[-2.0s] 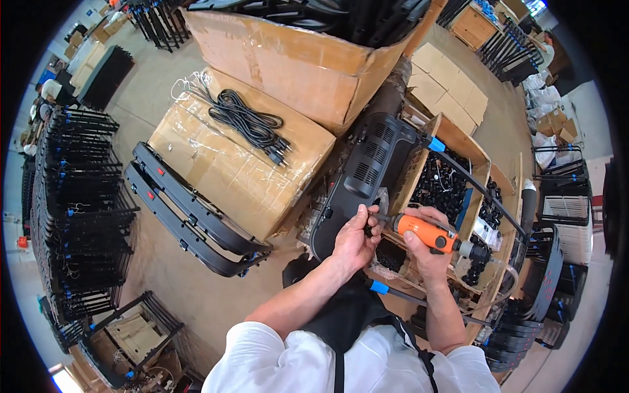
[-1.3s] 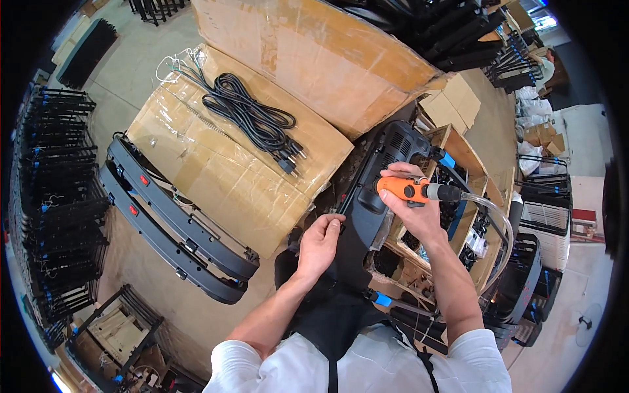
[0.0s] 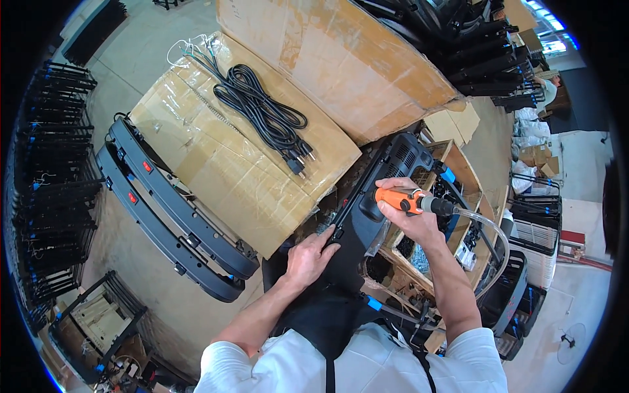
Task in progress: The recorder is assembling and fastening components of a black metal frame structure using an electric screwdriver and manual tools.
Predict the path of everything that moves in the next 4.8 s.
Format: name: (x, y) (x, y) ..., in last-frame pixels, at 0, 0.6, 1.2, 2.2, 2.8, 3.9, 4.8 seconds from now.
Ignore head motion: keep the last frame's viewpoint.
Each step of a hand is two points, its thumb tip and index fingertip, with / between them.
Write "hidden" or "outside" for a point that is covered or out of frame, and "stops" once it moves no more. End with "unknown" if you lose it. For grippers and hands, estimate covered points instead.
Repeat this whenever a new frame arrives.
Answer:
orange pneumatic screwdriver: (407, 200) (434, 236) (432, 306) (405, 328) (400, 333) (382, 321) (384, 331)
handful of small black screws: hidden hidden hidden hidden (344, 314) hidden (329, 299)
left hand: (336, 249)/(331, 228) (329, 240)/(337, 240) (372, 281)/(377, 284) (351, 281)/(358, 286) (349, 294)/(357, 300) (345, 277)/(354, 269) (332, 280)/(338, 286)
right hand: (381, 205)/(383, 187) (419, 239)/(430, 211) (425, 308)/(436, 287) (391, 330)/(405, 309) (383, 330)/(403, 314) (367, 318)/(378, 302) (363, 329)/(377, 310)

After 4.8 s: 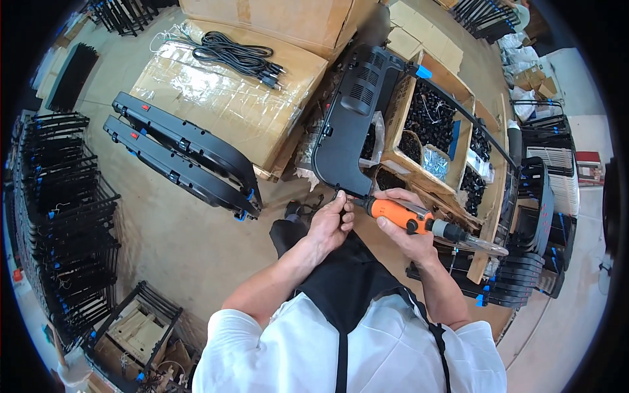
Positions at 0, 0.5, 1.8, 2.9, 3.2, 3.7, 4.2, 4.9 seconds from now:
orange pneumatic screwdriver: (405, 218) (395, 206) (393, 188) (356, 144) (356, 143) (432, 118) (451, 86) (441, 51)
handful of small black screws: (343, 215) (343, 211) (332, 193) hidden hidden hidden hidden (406, 110)
left hand: (341, 193)/(349, 199) (336, 190)/(347, 195) (327, 168)/(339, 173) (339, 177)/(350, 182) (336, 176)/(347, 179) (365, 112)/(374, 121) (386, 86)/(395, 92) (402, 95)/(411, 100)
right hand: (381, 222)/(388, 194) (369, 210)/(377, 182) (366, 195)/(372, 164) (334, 152)/(332, 133) (335, 152)/(335, 126) (418, 122)/(420, 97) (435, 88)/(436, 70) (427, 53)/(428, 43)

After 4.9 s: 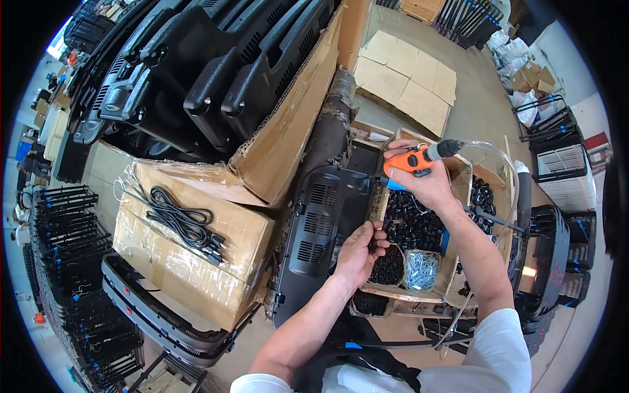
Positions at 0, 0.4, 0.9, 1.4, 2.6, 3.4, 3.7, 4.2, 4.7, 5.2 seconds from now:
orange pneumatic screwdriver: (413, 160) (401, 160) (400, 158) (410, 161) (400, 153) (372, 145) (370, 146) (376, 177) (338, 172) (324, 171)
handful of small black screws: (372, 243) (369, 230) (373, 227) (366, 221) (364, 209) (355, 228) (355, 226) (337, 208) (329, 202) (355, 272)
left hand: (367, 224)/(380, 225) (364, 212)/(373, 207) (371, 207)/(377, 209) (361, 202)/(368, 201) (348, 184)/(361, 185) (347, 206)/(357, 204) (340, 200)/(353, 204) (319, 189)/(329, 188) (313, 189)/(320, 182) (348, 259)/(357, 255)
right hand: (391, 173)/(394, 149) (383, 176)/(383, 159) (383, 175)/(382, 156) (389, 173)/(391, 149) (374, 165)/(376, 136) (349, 165)/(350, 146) (349, 165)/(349, 145) (351, 198)/(349, 161) (317, 190)/(315, 160) (306, 192)/(304, 173)

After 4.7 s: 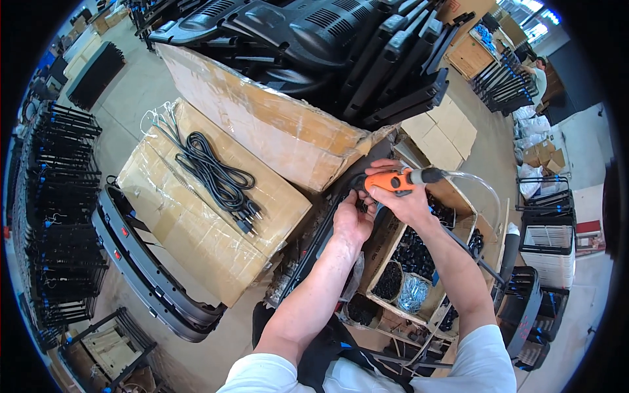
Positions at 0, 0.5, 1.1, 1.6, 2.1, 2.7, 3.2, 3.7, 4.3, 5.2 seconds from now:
orange pneumatic screwdriver: (394, 181) (384, 175) (459, 312) outside (394, 327) stops
black metal frame with vented plastic console: (319, 241) (319, 241) (319, 241) (338, 242) (327, 243) (336, 240) (290, 271) (69, 250) (149, 297) (196, 324)
handful of small black screws: (361, 206) (367, 275) (355, 299) hidden hidden hidden hidden hidden hidden hidden
left hand: (350, 190)/(359, 186) (364, 262)/(373, 260) (359, 285)/(365, 286) (367, 336)/(360, 329) (362, 340)/(344, 335) (372, 358)/(361, 350) (323, 347)/(331, 345) (158, 343)/(165, 333) (130, 257)/(128, 251) (219, 348)/(219, 343)
right hand: (373, 190)/(376, 164) (362, 188)/(364, 171) (439, 308)/(458, 284) outside (387, 332)/(384, 339) (446, 212)/(449, 211) (495, 273)/(492, 273) outside (237, 340)/(234, 335) outside

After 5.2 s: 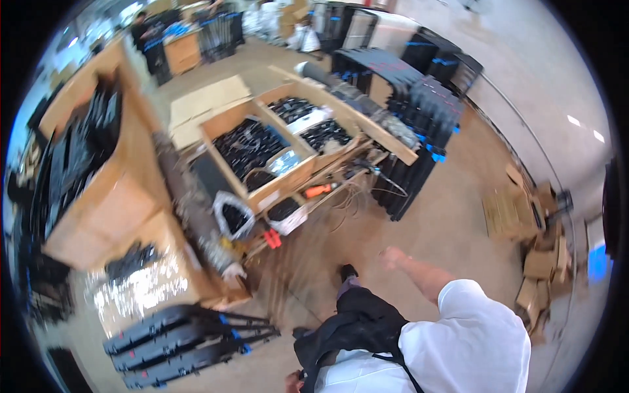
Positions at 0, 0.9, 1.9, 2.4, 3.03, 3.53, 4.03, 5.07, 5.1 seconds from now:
black U-shaped metal frame with blue clips: hidden (438, 156) (400, 183) (316, 153) (274, 190) (275, 184) (294, 159) stops
black pistol-grip pneumatic driver: (366, 165) (366, 165) (366, 165) (366, 165) (363, 174) (339, 189) (372, 176) (390, 123) (389, 124)
left hand: (305, 374)/(302, 373) (353, 200)/(350, 203) (397, 194)/(389, 200) (237, 235)/(244, 239) (194, 281)/(185, 287) (199, 237)/(188, 238) (341, 142)/(340, 143) (393, 110)/(394, 113) (393, 110)/(394, 113)
right hand: (380, 266)/(382, 262) (447, 149)/(443, 155) (413, 238)/(404, 240) (432, 150)/(429, 153) (359, 153)/(354, 156) (343, 188)/(343, 189) (380, 175)/(382, 175) (395, 125)/(397, 130) (395, 126)/(397, 130)

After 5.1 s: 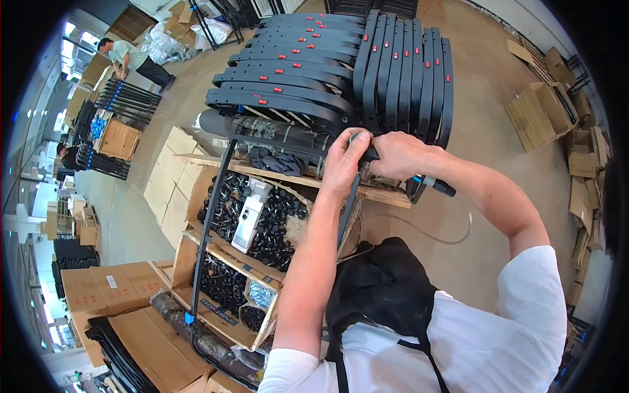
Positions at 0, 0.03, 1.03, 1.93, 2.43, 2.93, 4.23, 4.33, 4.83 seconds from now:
black pistol-grip pneumatic driver: (371, 153) (371, 154) (385, 144) (228, 117) (228, 119) (234, 122) (191, 223) (193, 222) (200, 223)
left hand: (365, 136)/(370, 135) (365, 137)/(370, 136) (369, 133)/(374, 135) (199, 111)/(207, 111) (200, 112)/(208, 112) (204, 114)/(212, 113) (160, 239)/(167, 236) (161, 239)/(168, 236) (166, 238)/(172, 235)
right hand: (381, 166)/(388, 162) (381, 166)/(389, 163) (379, 175)/(385, 174) (218, 128)/(227, 127) (219, 130)/(231, 125) (227, 132)/(233, 131) (183, 250)/(190, 242) (185, 249)/(191, 241) (189, 246)/(198, 238)

